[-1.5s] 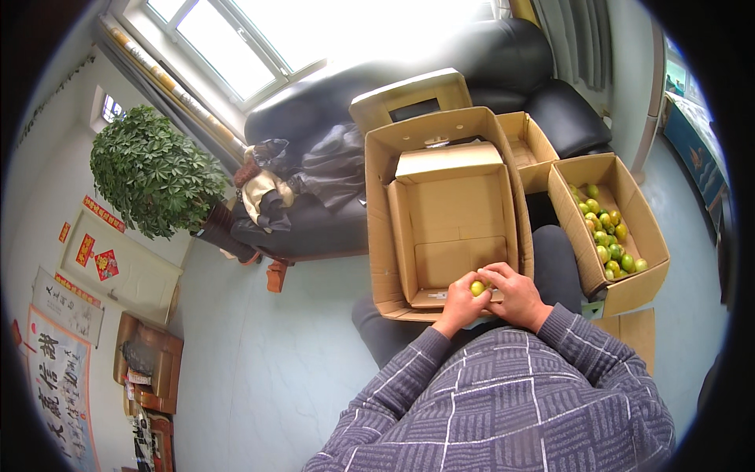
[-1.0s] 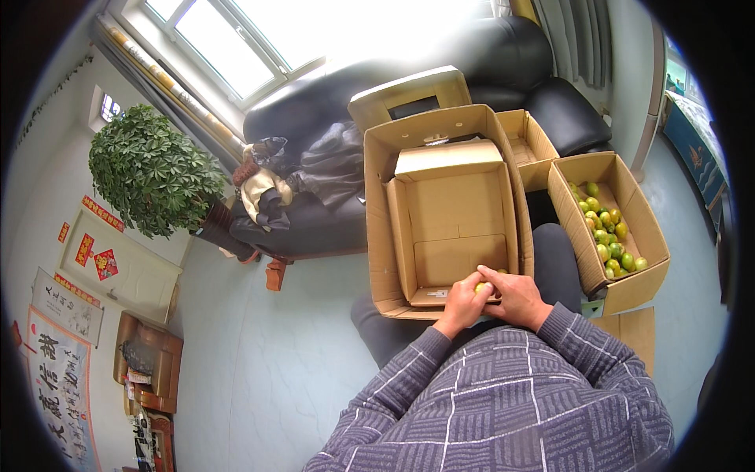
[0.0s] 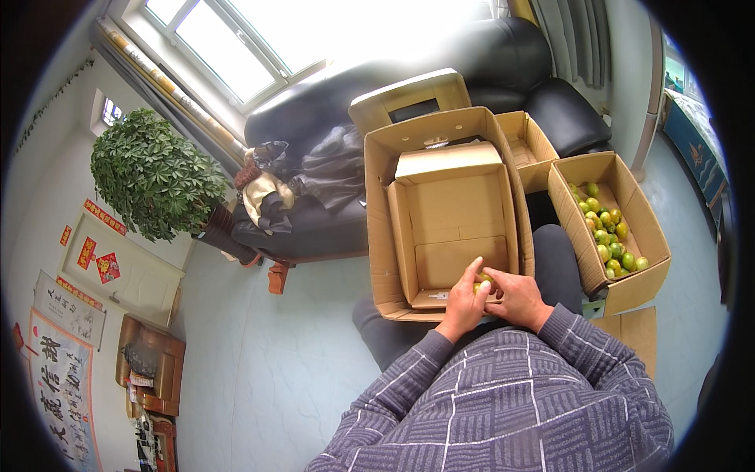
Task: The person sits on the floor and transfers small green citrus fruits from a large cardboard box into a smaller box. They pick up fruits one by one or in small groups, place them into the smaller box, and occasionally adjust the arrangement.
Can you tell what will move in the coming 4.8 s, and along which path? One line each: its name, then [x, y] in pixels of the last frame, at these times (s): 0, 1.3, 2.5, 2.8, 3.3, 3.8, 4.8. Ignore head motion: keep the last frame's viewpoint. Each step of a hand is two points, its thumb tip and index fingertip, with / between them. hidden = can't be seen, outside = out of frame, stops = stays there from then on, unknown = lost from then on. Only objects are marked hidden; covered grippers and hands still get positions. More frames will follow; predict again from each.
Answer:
small yellow-green fruit: [483, 282] [605, 218] hidden hidden hidden hidden hidden
small yellow-green fruit: hidden [487, 278] [486, 281] [485, 282] [476, 289] [480, 296] [528, 244]
left hand: [487, 284]/[479, 259] [477, 279]/[473, 264] [468, 277]/[464, 266] [489, 284]/[476, 260] [488, 289]/[484, 284] [477, 279]/[483, 288] [477, 283]/[471, 267]
right hand: [482, 306]/[484, 269] [594, 235]/[603, 217] [483, 282]/[479, 275] [490, 297]/[482, 274] [486, 304]/[483, 274] [484, 308]/[483, 277] [522, 258]/[537, 230]

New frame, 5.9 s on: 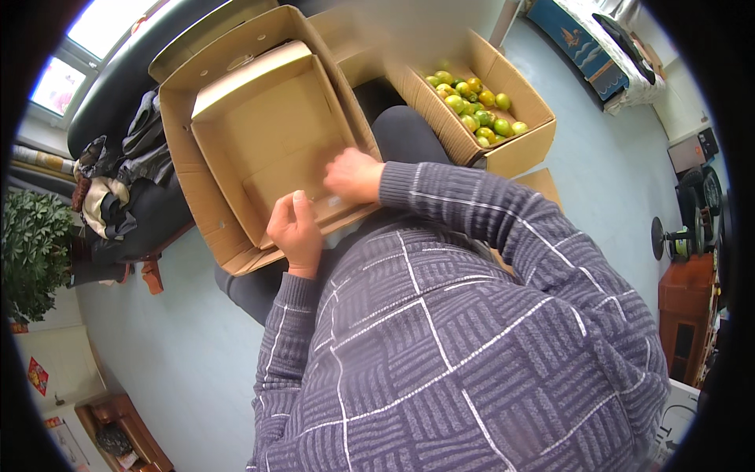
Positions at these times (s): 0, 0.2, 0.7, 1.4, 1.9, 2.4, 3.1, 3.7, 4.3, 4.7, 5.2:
small green fruit: hidden hidden [320, 191] [307, 211] [292, 201] [282, 203] [330, 201] [500, 100] hidden hidden hidden
left hand: [298, 193]/[305, 196] [300, 194]/[308, 198] [319, 193]/[299, 173] [293, 189]/[315, 202] [306, 192]/[298, 181] [289, 185]/[298, 192] [316, 192]/[317, 189] stops
right hand: [339, 189]/[341, 187] [343, 192]/[348, 190] [328, 207]/[317, 182] [333, 218]/[314, 185] [333, 214]/[318, 183] [333, 215]/[318, 184] [328, 219]/[313, 182] [476, 102]/[484, 87] [449, 96]/[434, 82] [431, 101]/[430, 100] [472, 119]/[465, 107]

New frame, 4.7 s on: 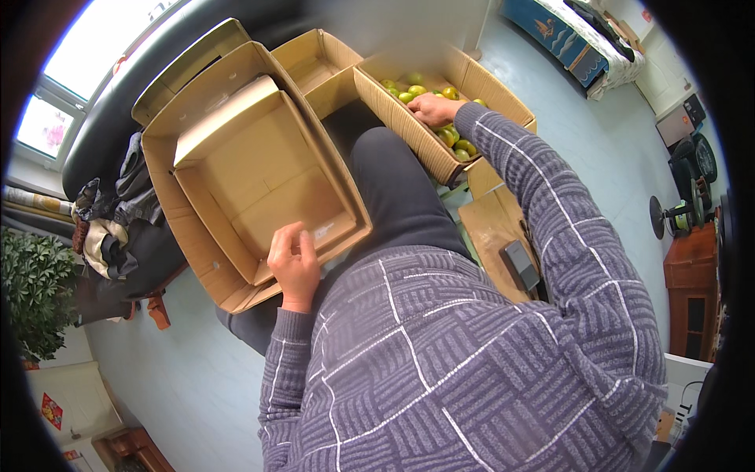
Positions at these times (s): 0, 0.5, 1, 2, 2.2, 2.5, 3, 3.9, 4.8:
large cardboard box with holes: [252, 176] [252, 176] [252, 176] [252, 176] [252, 176] [252, 176] [252, 176] [253, 177] [270, 189]
smaller cardboard box with tape patches: [262, 183] [262, 183] [262, 183] [262, 183] [262, 183] [262, 183] [262, 183] [263, 184] [278, 201]
left hand: [304, 233]/[303, 227] [305, 230]/[303, 225] [304, 230]/[301, 224] [304, 229]/[301, 224] [303, 230]/[300, 225] [305, 229]/[302, 225] [309, 229]/[305, 225] [248, 258]/[238, 260] [227, 286]/[234, 288]
right hand: [409, 117]/[408, 116] [451, 130]/[443, 118] [458, 142]/[460, 113] [497, 123]/[490, 115] [472, 89]/[466, 84] [397, 144]/[397, 167] [359, 194]/[361, 187] [362, 197]/[364, 183] [387, 154]/[391, 160]

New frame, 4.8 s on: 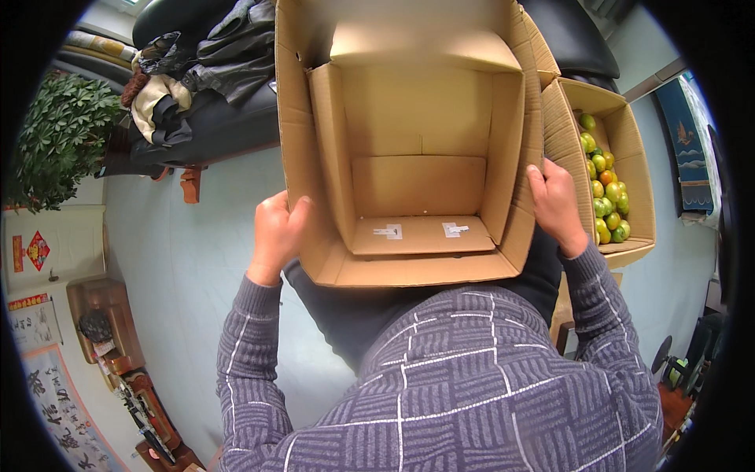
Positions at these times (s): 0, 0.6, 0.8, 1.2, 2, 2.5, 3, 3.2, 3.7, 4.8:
large cardboard box with holes: [410, 130] [428, 139] [418, 141] [414, 139] [379, 165] [398, 131] [391, 108] [394, 106] [398, 124] [398, 124]
smaller cardboard box with tape patches: [418, 147] [427, 158] [417, 165] [409, 164] [379, 218] [391, 161] [396, 124] [397, 122] [389, 121] [409, 163]
cardboard box of green fruits: [599, 171] [599, 171] [599, 171] [614, 183] [607, 189] [604, 170] [593, 152] stops
left hand: [302, 200]/[307, 203] [303, 232]/[312, 226] [307, 249]/[311, 231] [291, 241]/[305, 227] [293, 301]/[295, 300] [290, 244]/[297, 228] [311, 192]/[311, 181] [318, 196]/[307, 181] [390, 208]/[382, 198] [352, 89]/[355, 72]
right hand: [530, 164]/[527, 169] [559, 202]/[548, 195] [581, 215]/[609, 197] [573, 217]/[591, 209] [574, 261]/[592, 252] [560, 199]/[575, 178] [552, 161]/[562, 140] [560, 173]/[572, 151] [438, 207]/[433, 202] [456, 82]/[445, 65]

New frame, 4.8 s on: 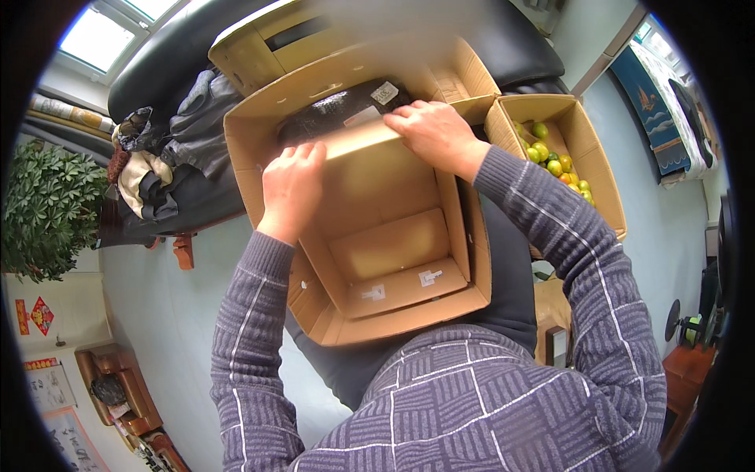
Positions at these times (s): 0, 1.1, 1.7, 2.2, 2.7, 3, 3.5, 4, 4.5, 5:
smaller cardboard box with tape patches: [380, 222] [384, 219] [383, 201] [376, 198] [364, 191] stops
left hand: [318, 166]/[317, 150] [326, 157]/[313, 133] [296, 272]/[269, 259] [317, 322]/[304, 312] [283, 274]/[283, 278] [278, 268]/[276, 266] [318, 313]/[289, 305] [364, 336]/[359, 315] [374, 307]/[371, 326] [420, 257]/[408, 273]
right hand: [409, 138]/[396, 123] [401, 124]/[397, 124] [403, 109]/[395, 109] [401, 116]/[390, 96] [507, 194]/[511, 175] [474, 238]/[485, 211] [463, 219]/[472, 192] [463, 240]/[467, 214] [468, 235]/[471, 216] [539, 148]/[544, 137]

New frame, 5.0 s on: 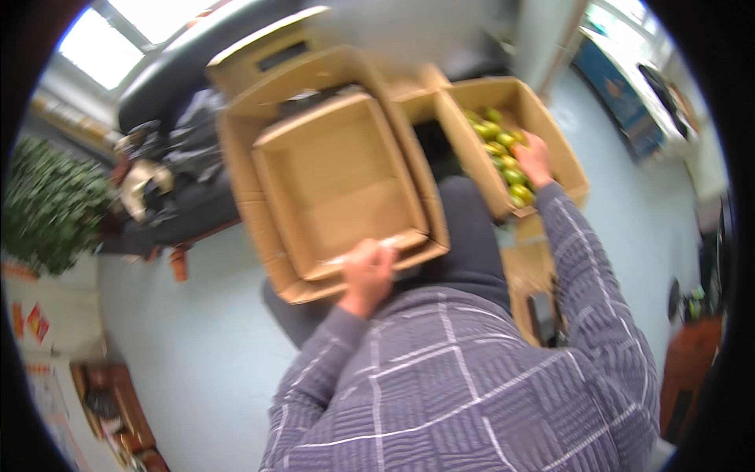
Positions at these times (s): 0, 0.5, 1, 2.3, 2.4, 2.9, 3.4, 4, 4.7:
round yellowish fruit: [519, 139] [522, 141] [379, 241] [357, 247] [360, 244] [372, 243] stops
left hand: [392, 245]/[381, 262] [395, 244]/[385, 245] [396, 255]/[370, 222] [374, 243]/[353, 234] [376, 244]/[355, 233] [381, 254]/[364, 235] [387, 254]/[377, 255] [374, 251]/[367, 258] [377, 255]/[370, 260]
right hand: [517, 143]/[522, 133] [518, 141]/[522, 132] [376, 250]/[374, 216] [380, 254]/[383, 254] [378, 260]/[383, 258] [379, 264]/[383, 261] [381, 267]/[399, 256] [401, 230]/[395, 221] [507, 176]/[508, 168]

